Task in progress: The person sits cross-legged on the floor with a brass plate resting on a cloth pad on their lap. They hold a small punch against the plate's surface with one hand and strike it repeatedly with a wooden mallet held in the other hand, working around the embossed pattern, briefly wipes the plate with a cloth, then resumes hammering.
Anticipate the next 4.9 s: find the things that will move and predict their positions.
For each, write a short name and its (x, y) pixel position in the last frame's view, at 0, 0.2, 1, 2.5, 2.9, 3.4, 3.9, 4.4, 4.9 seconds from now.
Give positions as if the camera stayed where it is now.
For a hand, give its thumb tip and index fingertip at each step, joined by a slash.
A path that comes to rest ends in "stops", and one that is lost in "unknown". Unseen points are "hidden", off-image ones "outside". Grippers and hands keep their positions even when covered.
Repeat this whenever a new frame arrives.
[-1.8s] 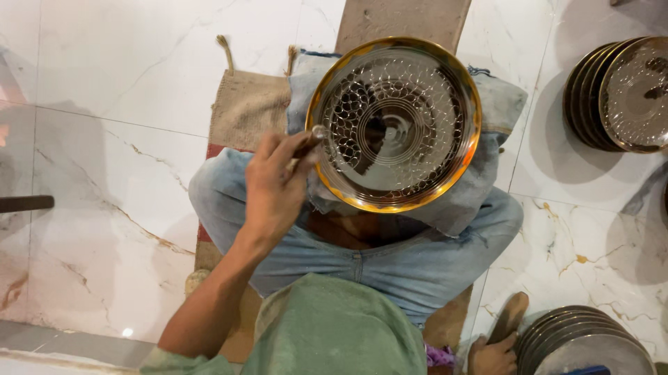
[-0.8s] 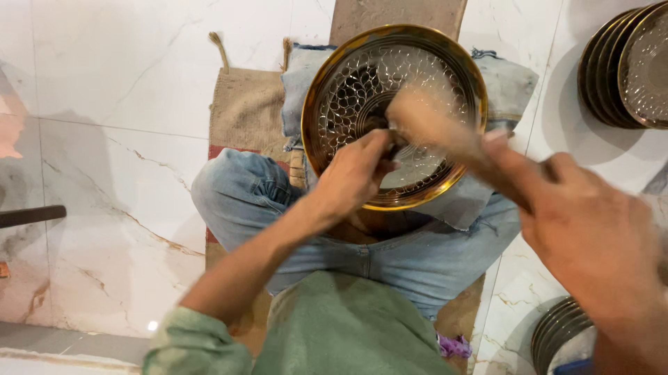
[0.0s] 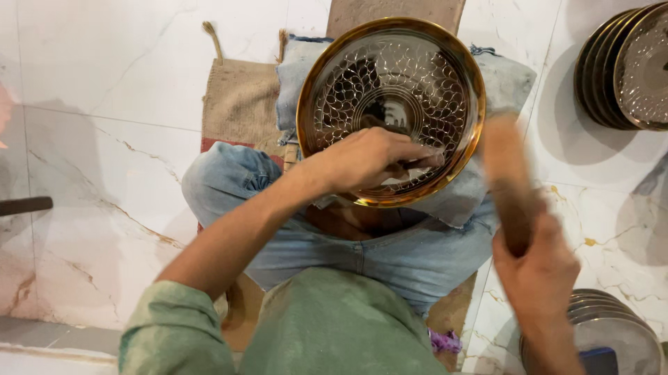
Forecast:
wooden mallet: (514, 203) (523, 227) (541, 210) (433, 128) (452, 131) (524, 193) (527, 208) (535, 196) (475, 142)
small metal punch: (423, 161) (423, 140) (431, 160) (346, 145) (365, 143) (422, 150) (417, 146) (421, 158) (375, 140)
left hand: (403, 176)/(433, 153) (414, 158)/(438, 132) (410, 173)/(448, 155) (373, 148)/(356, 142) (383, 147)/(374, 138) (405, 168)/(428, 144) (406, 168)/(430, 130) (402, 173)/(431, 150) (382, 158)/(378, 132)
right hand: (498, 232)/(534, 181) (477, 264)/(557, 238) (481, 230)/(542, 201) (474, 156)/(395, 91) (513, 172)/(456, 105) (499, 214)/(545, 171) (482, 239)/(554, 208) (487, 219)/(555, 180) (524, 187)/(488, 128)

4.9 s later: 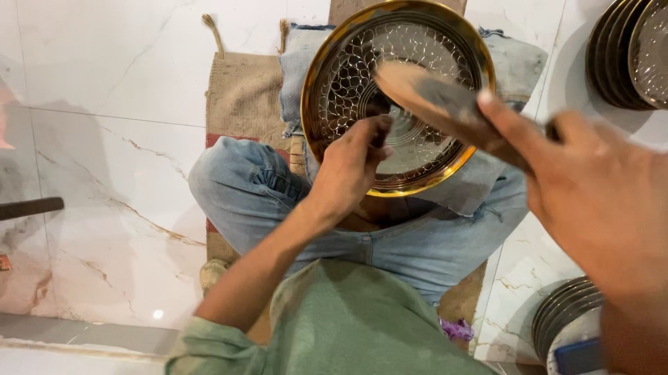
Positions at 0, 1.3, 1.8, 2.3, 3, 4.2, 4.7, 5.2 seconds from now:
wooden mallet: (485, 127) (469, 110) (492, 196) (500, 223) (500, 191) (470, 124) (477, 137) (508, 119)
small metal punch: (382, 129) (374, 130) (432, 157) (442, 141) (433, 143) (346, 147) (361, 159) (393, 124)
left hand: (389, 148)/(384, 121) (387, 148)/(379, 126) (417, 173)/(446, 151) (424, 163)/(456, 132) (413, 159)/(446, 134) (376, 146)/(355, 138) (377, 145)/(362, 130) (399, 144)/(397, 118)
right hand: (537, 172)/(498, 112) (528, 161)/(461, 82) (495, 227)/(524, 184) (462, 247)/(521, 221) (482, 218)/(515, 173) (509, 145)/(440, 94) (506, 142)/(410, 99) (529, 157)/(527, 75)

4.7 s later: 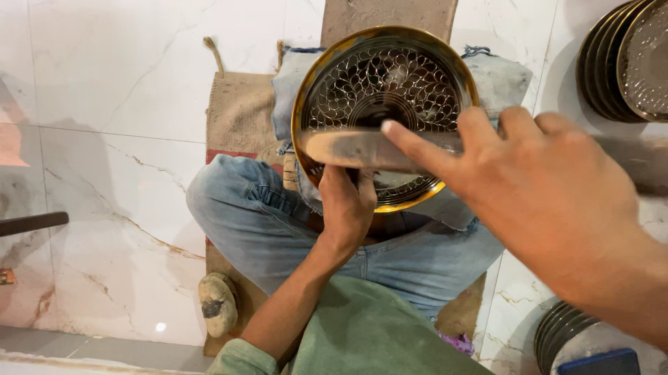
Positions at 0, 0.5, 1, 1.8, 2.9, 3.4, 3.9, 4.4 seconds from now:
wooden mallet: (459, 154) (490, 136) (498, 200) (478, 219) (487, 190) (494, 213) (494, 189) (424, 97)
small metal punch: (353, 174) (384, 140) (421, 156) (429, 142) (426, 151) (429, 135) (421, 142) (356, 126)
left hand: (369, 160)/(354, 146) (390, 160)/(387, 134) (404, 182)/(431, 156) (404, 160)/(443, 136) (405, 164)/(442, 146) (404, 153)/(434, 133) (403, 159)/(430, 139) (373, 138)/(360, 127)
right hand: (489, 159)/(393, 119) (513, 173)/(504, 96) (486, 230)/(527, 191) (443, 245)/(502, 214) (470, 220)/(512, 181) (455, 235)/(520, 211) (474, 212)/(529, 171) (483, 140)/(424, 68)

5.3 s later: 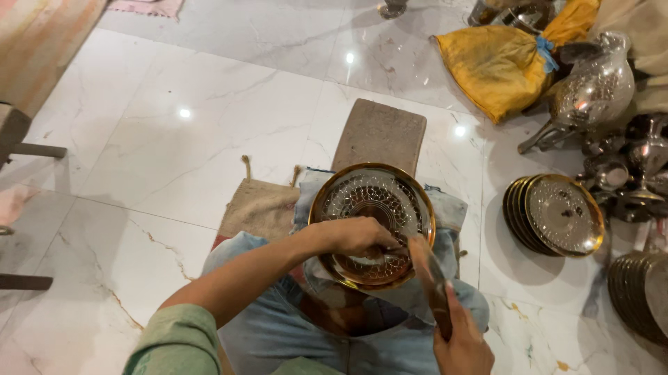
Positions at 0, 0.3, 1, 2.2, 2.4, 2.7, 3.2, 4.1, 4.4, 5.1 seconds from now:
wooden mallet: (434, 294) (461, 309) (467, 291) (443, 232) (468, 274) (443, 304) (458, 277) (425, 234) (407, 230) (457, 300)
small metal punch: (395, 250) (392, 230) (398, 236) (377, 228) (389, 240) (390, 242) (390, 238) (325, 239) (341, 240) (385, 255)
left hand: (378, 261)/(400, 250) (382, 246)/(401, 228) (382, 248)/(405, 235) (371, 243)/(381, 225) (379, 257)/(394, 237) (382, 256)/(403, 242) (373, 251)/(399, 232) (343, 244)/(330, 241) (350, 240)/(343, 233) (377, 269)/(394, 253)
right hand: (435, 318)/(466, 287) (427, 330)/(478, 305) (437, 302)/(469, 262) (461, 270)/(451, 222) (446, 296)/(465, 256) (431, 332)/(463, 296) (444, 296)/(478, 266) (403, 234)/(355, 195) (422, 237)/(362, 200) (440, 326)/(468, 289)

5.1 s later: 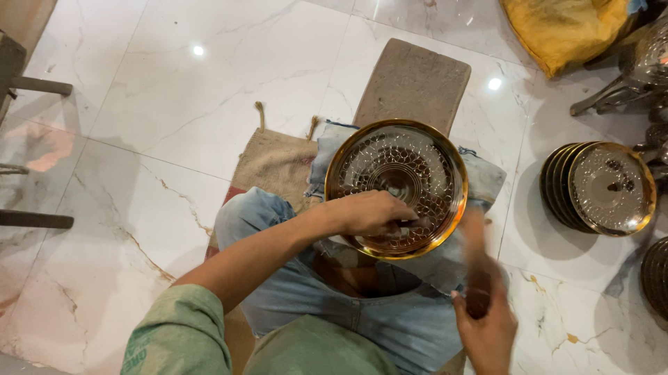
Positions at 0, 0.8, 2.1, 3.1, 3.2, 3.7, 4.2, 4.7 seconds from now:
wooden mallet: (477, 273) (471, 214) (475, 226) (472, 330) (447, 325) (472, 316) (460, 235) (450, 190)
small metal punch: (405, 222) (395, 199) (334, 197) (423, 250) (422, 254) (417, 239) (367, 205) (379, 200)
left hand: (395, 235)/(415, 220) (387, 214)/(404, 189) (358, 197)/(349, 195) (404, 254)/(434, 254) (400, 259)/(431, 257) (403, 247)/(430, 238) (381, 216)/(368, 198) (383, 217)/(382, 194)
right hand: (455, 296)/(492, 263) (475, 254)/(488, 195) (445, 249)/(497, 215) (451, 339)/(466, 327) (433, 345)/(450, 327) (444, 332)/(462, 306) (449, 262)/(481, 212) (462, 217)/(452, 154)

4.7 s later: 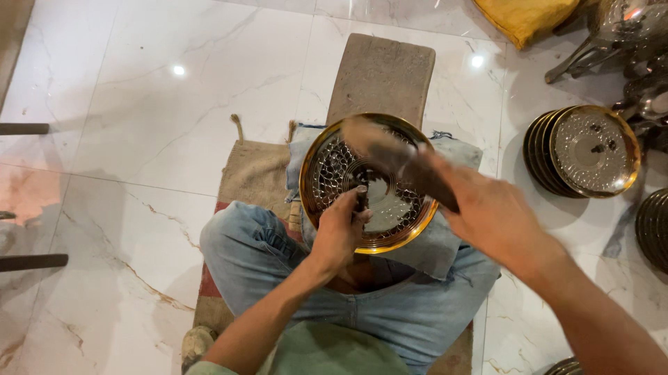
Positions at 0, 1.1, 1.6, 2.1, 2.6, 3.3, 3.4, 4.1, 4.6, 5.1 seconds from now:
wooden mallet: (423, 177) (460, 309) (447, 295) (453, 224) (470, 193) (445, 285) (473, 303) (460, 280) (472, 209) (396, 149)
small metal punch: (361, 196) (411, 220) (408, 242) (357, 206) (354, 209) (405, 242) (402, 244) (408, 236) (354, 193) (344, 207)
left hand: (368, 212)/(363, 189) (397, 234)/(422, 223) (389, 251)/(407, 245) (372, 217)/(358, 198) (366, 213)/(356, 198) (385, 251)/(409, 242) (383, 251)/(406, 247) (391, 247)/(419, 235) (366, 206)/(356, 189) (359, 215)/(345, 203)
right hand: (440, 202)/(419, 142) (424, 317)/(475, 304) (437, 308)/(473, 289) (455, 252)/(468, 199) (444, 203)/(406, 155) (436, 299)/(474, 275) (431, 304)/(472, 284) (444, 295)/(479, 270) (452, 236)/(476, 180) (403, 190)/(393, 122)

